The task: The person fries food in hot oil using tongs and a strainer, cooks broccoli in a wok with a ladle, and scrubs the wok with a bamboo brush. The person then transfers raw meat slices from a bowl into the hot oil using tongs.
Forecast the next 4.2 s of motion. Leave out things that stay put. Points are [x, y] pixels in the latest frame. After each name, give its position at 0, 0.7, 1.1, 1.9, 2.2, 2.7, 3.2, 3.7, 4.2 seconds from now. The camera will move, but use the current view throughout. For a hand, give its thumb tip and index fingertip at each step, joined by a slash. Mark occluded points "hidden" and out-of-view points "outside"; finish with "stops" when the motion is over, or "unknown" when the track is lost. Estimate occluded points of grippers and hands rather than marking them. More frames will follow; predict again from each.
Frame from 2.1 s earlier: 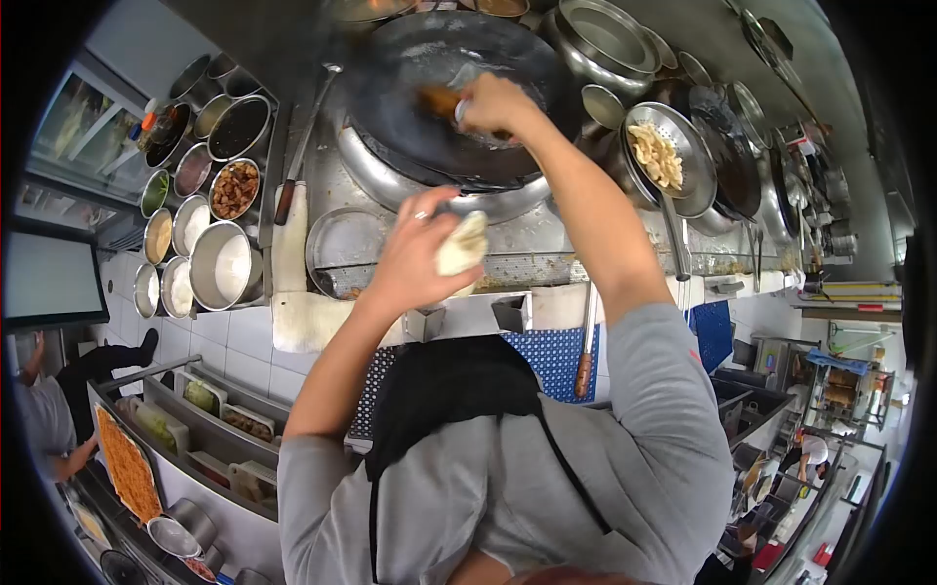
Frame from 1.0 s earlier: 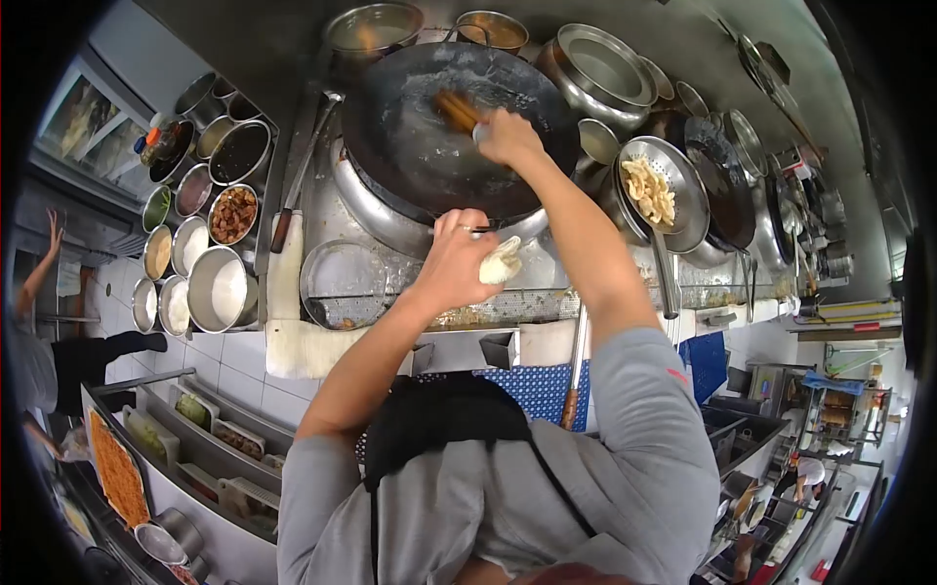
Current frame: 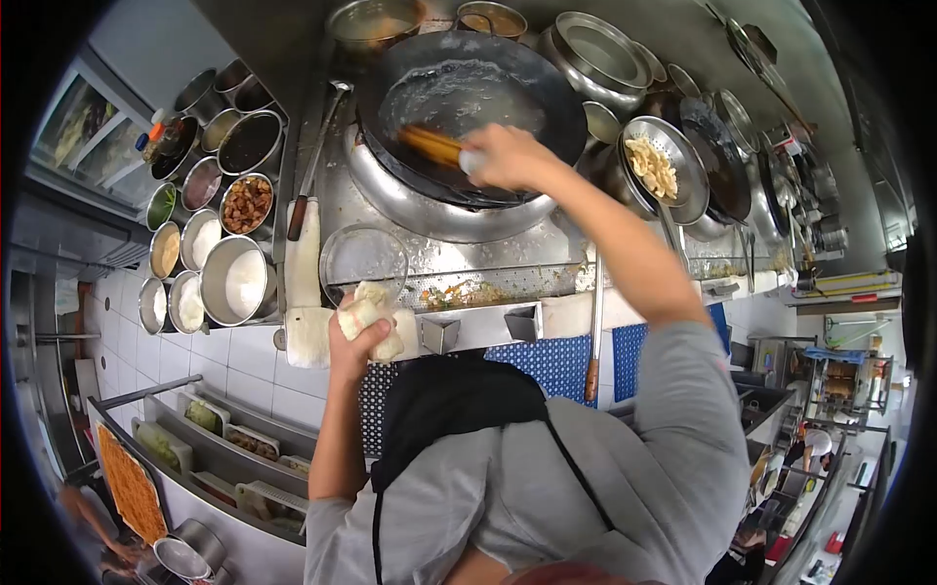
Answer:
bamboo wok brush: [442, 149] [505, 140] [470, 135] [500, 156] [574, 150] [475, 140] [556, 187] [558, 174] [534, 232]
bunched white cloth: [369, 316] [375, 335] [372, 341] [416, 269] [488, 205] [468, 199] [426, 188] [487, 140] [417, 289]
large black wok: [470, 116] [470, 116] [470, 116] [470, 116] [470, 116] [473, 118] [492, 126] [519, 87] [455, 108]
left hand: [383, 326]/[374, 298] [384, 338]/[380, 317] [379, 341]/[373, 318] [410, 249]/[420, 244] [477, 177]/[493, 190] [464, 181]/[467, 185] [442, 170]/[437, 178] [511, 139]/[490, 133] [437, 280]/[415, 260]
right hand: [487, 178]/[477, 151] [541, 156]/[528, 138] [508, 150]/[499, 137] [547, 185]/[538, 156] [600, 173]/[589, 153] [513, 160]/[501, 136] [571, 231]/[571, 194] [543, 238]/[556, 198] [535, 306]/[546, 252]

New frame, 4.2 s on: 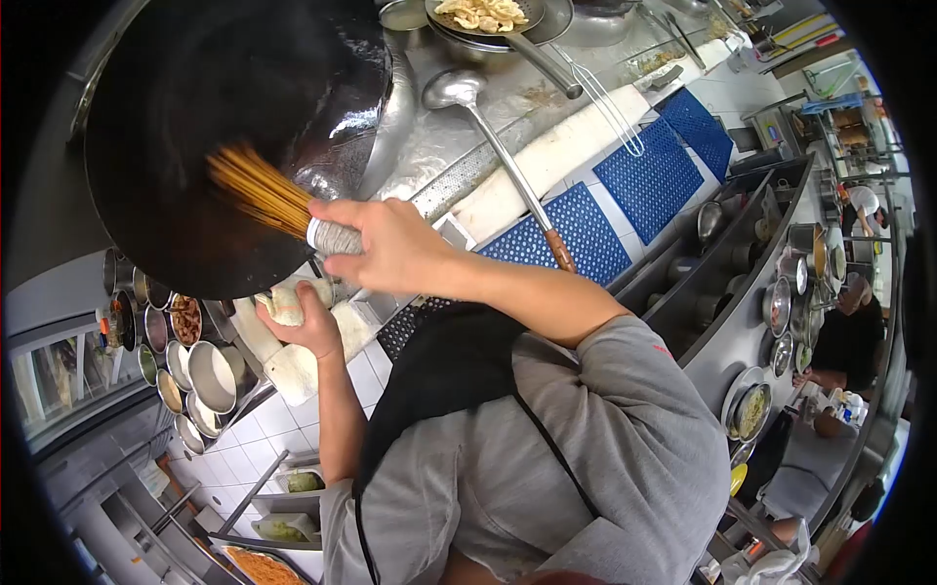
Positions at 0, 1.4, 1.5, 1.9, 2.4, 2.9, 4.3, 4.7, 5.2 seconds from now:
bamboo wok brush: [284, 202] [285, 137] [300, 15] [319, 86] [338, 27] [359, 13] [446, 165] stops
bunched white cloth: [288, 301] [272, 239] [266, 260] [270, 315] [296, 355] [314, 369] [569, 231] [627, 198] [690, 198]
large black wok: [237, 135] [284, 108] stops
perforated steel skimmer: [490, 15] [490, 15] [490, 15] [490, 15] [490, 15] [490, 15] [604, 6] [833, 192] [864, 268]
pale fried food pieces: [480, 13] [480, 13] [480, 13] [480, 13] [480, 13] [480, 13] [596, 7] [825, 187] [858, 265]
left hand: [298, 282]/[271, 281] [280, 226]/[293, 221] [274, 248]/[289, 238] [273, 315]/[294, 297] [301, 359]/[308, 333] [315, 375]/[322, 345] [544, 235]/[537, 221] [596, 192]/[591, 184] [666, 186]/[649, 185]
right hand: [337, 261]/[323, 201] [304, 115]/[289, 100] [315, 37]/[308, 22] [338, 68]/[326, 56] [343, 41]/[333, 25] [375, 38]/[371, 18] [686, 116]/[680, 120] [817, 250]/[815, 254] [843, 288]/[842, 290]

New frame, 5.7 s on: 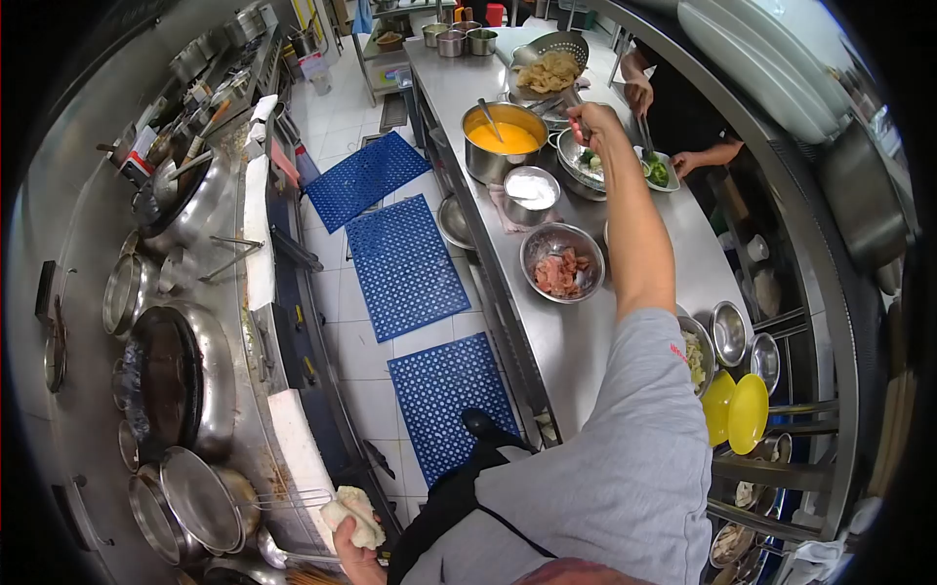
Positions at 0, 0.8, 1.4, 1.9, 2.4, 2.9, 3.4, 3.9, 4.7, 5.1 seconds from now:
bunched white cloth: [353, 516] [354, 529] outside outside outside outside stops
perforated steel skimmer: [549, 64] [382, 82] [170, 562] outside outside outside stops
pale fried food pieces: [548, 72] hidden hidden hidden hidden hidden hidden hidden [378, 117] hidden
long steel ladle with wooden grip: [272, 550] [272, 550] [272, 550] [272, 550] [272, 550] [330, 577] stops
steel bowl for raw meat: [562, 262] [562, 262] [562, 262] [562, 262] [562, 262] [562, 262] [562, 262] [562, 262] [262, 372] [196, 399]
raw pink meat slices: [562, 272] [562, 272] [562, 272] [562, 272] [562, 272] [562, 272] [562, 272] [562, 272] [264, 366] [201, 396]
left hand: [347, 519]/[350, 501] [351, 540]/[330, 523] outside outside outside outside [381, 556]/[373, 549] [416, 426]/[409, 401] [247, 411]/[247, 405] [212, 433]/[211, 435]
right hand: [567, 111]/[571, 115] [508, 147]/[507, 143] [244, 577]/[250, 578] outside outside outside/[390, 579] [380, 522]/[362, 503] [557, 298]/[549, 310] [255, 312]/[274, 324] [241, 257]/[243, 253]

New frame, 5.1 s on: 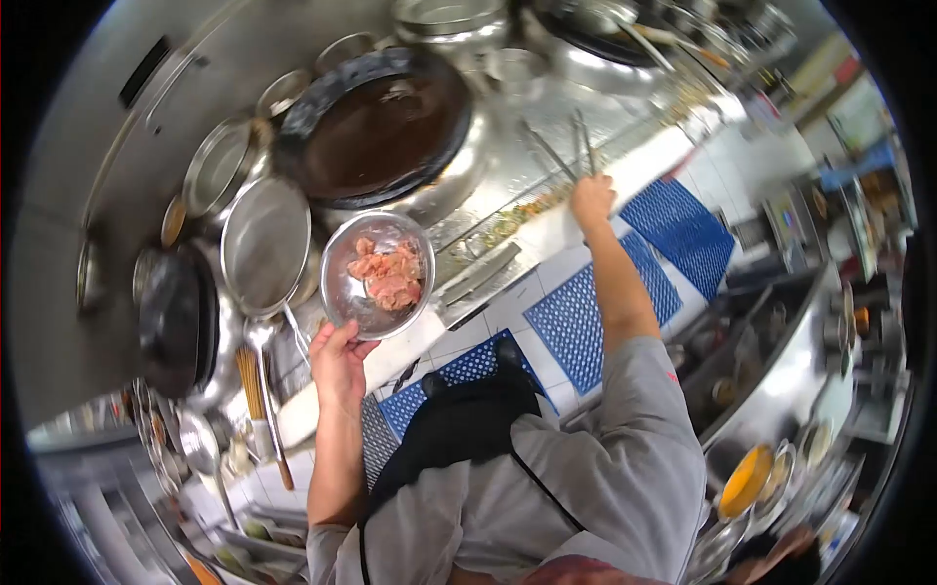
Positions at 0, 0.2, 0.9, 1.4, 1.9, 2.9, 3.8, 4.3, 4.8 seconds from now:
steel bowl for raw meat: [378, 273] [342, 260] [298, 240] [307, 223] [325, 234] [288, 283] [317, 235] [295, 263] [291, 240]
long metal tongs: [570, 154] [578, 143] [396, 199] [394, 172] [429, 128] [379, 200] [402, 135] [355, 166] [373, 175]
raw pink meat slices: [387, 273] [351, 263] [293, 242] [306, 232] [325, 244] [288, 291] [314, 246] [292, 273] [306, 250]
left hand: [350, 323]/[347, 319] [324, 312]/[317, 310] [302, 269]/[302, 286] [307, 252]/[308, 253] [318, 264]/[317, 261] [299, 306]/[299, 310] [318, 261]/[315, 258] [303, 286]/[301, 287] [302, 259]/[301, 261]
right hand: [579, 191]/[585, 189] [584, 177]/[597, 173] [446, 223]/[405, 200] [442, 186]/[412, 162] [451, 146]/[464, 128] [403, 276]/[401, 228] [424, 166]/[440, 146] [376, 211]/[383, 175] [403, 218]/[403, 186]

